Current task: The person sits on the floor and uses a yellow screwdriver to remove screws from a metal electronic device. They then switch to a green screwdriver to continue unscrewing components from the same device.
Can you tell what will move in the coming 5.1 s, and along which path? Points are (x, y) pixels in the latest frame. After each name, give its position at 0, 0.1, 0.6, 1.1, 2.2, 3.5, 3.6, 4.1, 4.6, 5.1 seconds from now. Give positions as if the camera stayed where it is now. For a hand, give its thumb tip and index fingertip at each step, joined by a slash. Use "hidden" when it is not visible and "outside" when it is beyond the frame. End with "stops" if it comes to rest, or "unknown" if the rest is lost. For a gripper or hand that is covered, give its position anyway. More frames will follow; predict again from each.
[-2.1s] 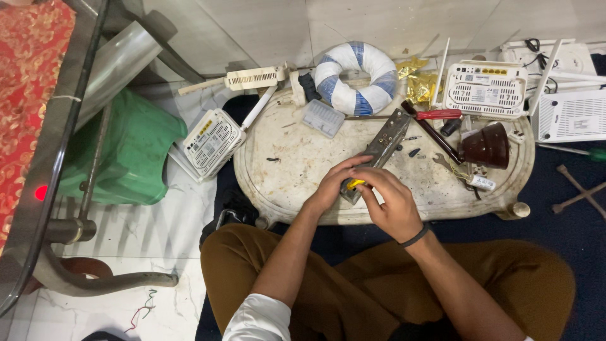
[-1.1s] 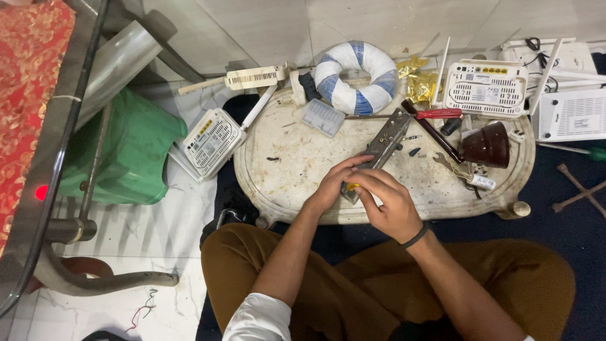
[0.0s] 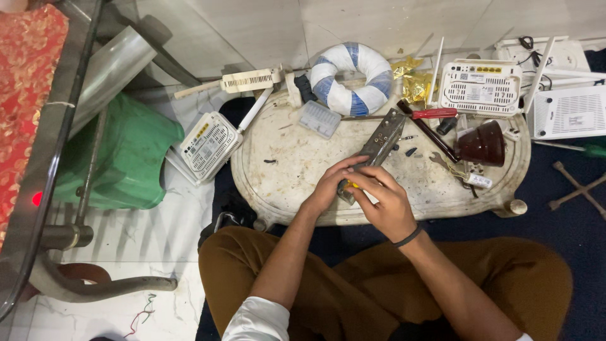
right hand: (351, 190)/(347, 172) (352, 190)/(348, 171) (356, 187)/(354, 164) (350, 190)/(346, 176) (349, 193)/(346, 175) (342, 202)/(340, 188) (344, 198)/(342, 186) (351, 192)/(352, 182) (355, 192)/(346, 176) (358, 190)/(349, 175)

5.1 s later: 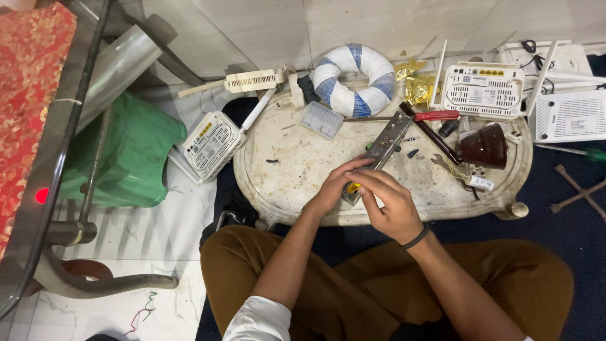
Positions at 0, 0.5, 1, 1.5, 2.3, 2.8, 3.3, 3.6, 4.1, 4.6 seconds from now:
yellow screwdriver: (353, 188) (361, 180) (378, 165) (354, 195) (354, 192) (352, 194) (354, 194) (356, 191) (383, 178) (385, 186)
left hand: (354, 170)/(370, 162) (357, 170)/(370, 162) (360, 182)/(369, 169) (346, 175)/(362, 163) (350, 174)/(366, 165) stops
right hand: (360, 190)/(351, 175) (362, 186)/(363, 160) (375, 174)/(376, 148) (345, 203)/(347, 188) (345, 196)/(353, 190) (351, 197)/(353, 190) (353, 199)/(349, 190) (346, 196)/(355, 185) (367, 183)/(369, 181) (379, 191)/(383, 187)

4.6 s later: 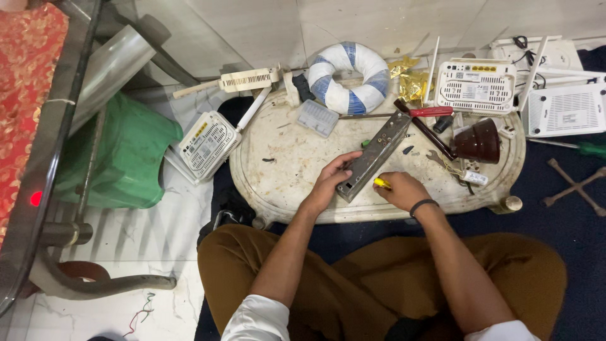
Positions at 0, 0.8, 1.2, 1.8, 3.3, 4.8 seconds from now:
yellow screwdriver: (382, 184) (400, 164) (399, 164) (383, 173) (384, 173) (364, 167)
left hand: (349, 174)/(360, 155) (355, 191)/(357, 151) (349, 189)/(349, 148) (349, 188)/(354, 149) (343, 184)/(356, 166) (352, 183)/(357, 171)
right hand: (375, 189)/(379, 185) (382, 168)/(410, 139) (386, 169)/(406, 142) (372, 174)/(364, 182) (376, 169)/(374, 169) (350, 173)/(354, 161)

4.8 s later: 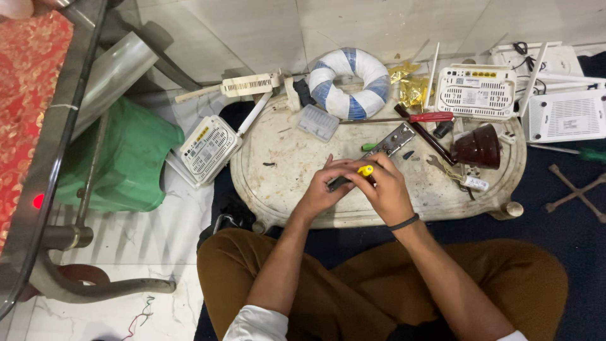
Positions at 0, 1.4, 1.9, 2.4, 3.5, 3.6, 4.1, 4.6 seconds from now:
yellow screwdriver: (364, 171) (353, 175) (362, 174) (359, 177) (362, 181) (364, 178) (395, 174) (378, 179)
left hand: (353, 187)/(358, 175) (352, 185)/(356, 179) (353, 184)/(358, 178) (351, 184)/(358, 176) (351, 186)/(355, 175) (353, 187)/(356, 175) (343, 181)/(348, 168) (347, 184)/(350, 162)
right hand: (350, 177)/(354, 165) (354, 177)/(359, 167) (357, 175)/(368, 169) (354, 180)/(367, 177) (354, 181)/(353, 172) (357, 179)/(354, 165) (390, 163)/(389, 153) (384, 169)/(385, 164)

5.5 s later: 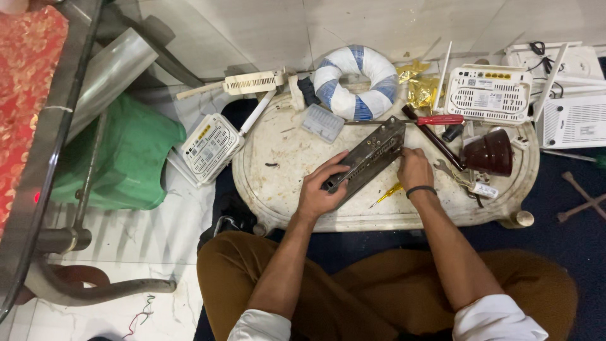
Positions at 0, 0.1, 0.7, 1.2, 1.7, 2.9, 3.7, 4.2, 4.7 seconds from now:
long grey metal device: (365, 157) (362, 159) (370, 163) (372, 162) (370, 160) (369, 156) (377, 165) (369, 159) (366, 159)
green screwdriver: hidden hidden (413, 126) (376, 160) (373, 165) (364, 167) (356, 168) (356, 163) (374, 163)
left hand: (344, 182)/(347, 167) (342, 182)/(344, 166) (349, 191)/(348, 161) (352, 191)/(351, 160) (350, 188)/(349, 158) (351, 184)/(351, 180) (356, 191)/(358, 188) (349, 180)/(351, 174) (349, 181)/(351, 174)
right hand: (404, 159)/(402, 150) (406, 164)/(409, 150) (396, 149)/(400, 143) (360, 178)/(367, 173) (359, 180)/(363, 171) (356, 172)/(353, 150) (347, 177)/(347, 162) (348, 169)/(347, 151) (365, 167)/(375, 139)

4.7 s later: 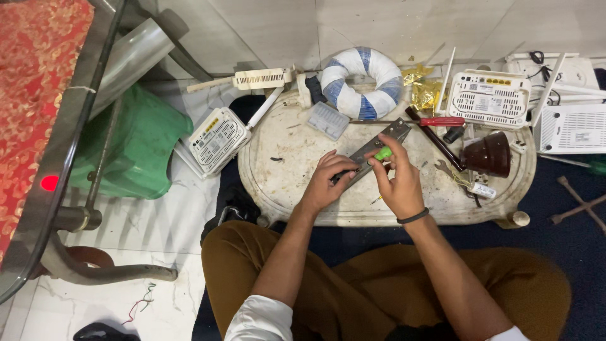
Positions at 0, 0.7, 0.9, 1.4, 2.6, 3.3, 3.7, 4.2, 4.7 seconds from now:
long grey metal device: (371, 154) (371, 156) (371, 156) (371, 156) (380, 163) (376, 156) stops
green screwdriver: (381, 155) (371, 162) (372, 162) (372, 163) (365, 163) stops
left hand: (355, 175)/(357, 169) (334, 181)/(356, 168) (336, 180)/(356, 169) (336, 180)/(354, 170) (362, 188)/(365, 181) (355, 179)/(359, 175) (348, 178)/(358, 172) stops
right hand: (372, 160)/(382, 134) (367, 166)/(370, 146) (367, 166)/(368, 147) (367, 166)/(369, 147) (356, 169)/(364, 147) (361, 167)/(372, 150) (360, 169)/(369, 154) (358, 169)/(367, 155) (360, 166)/(366, 151)

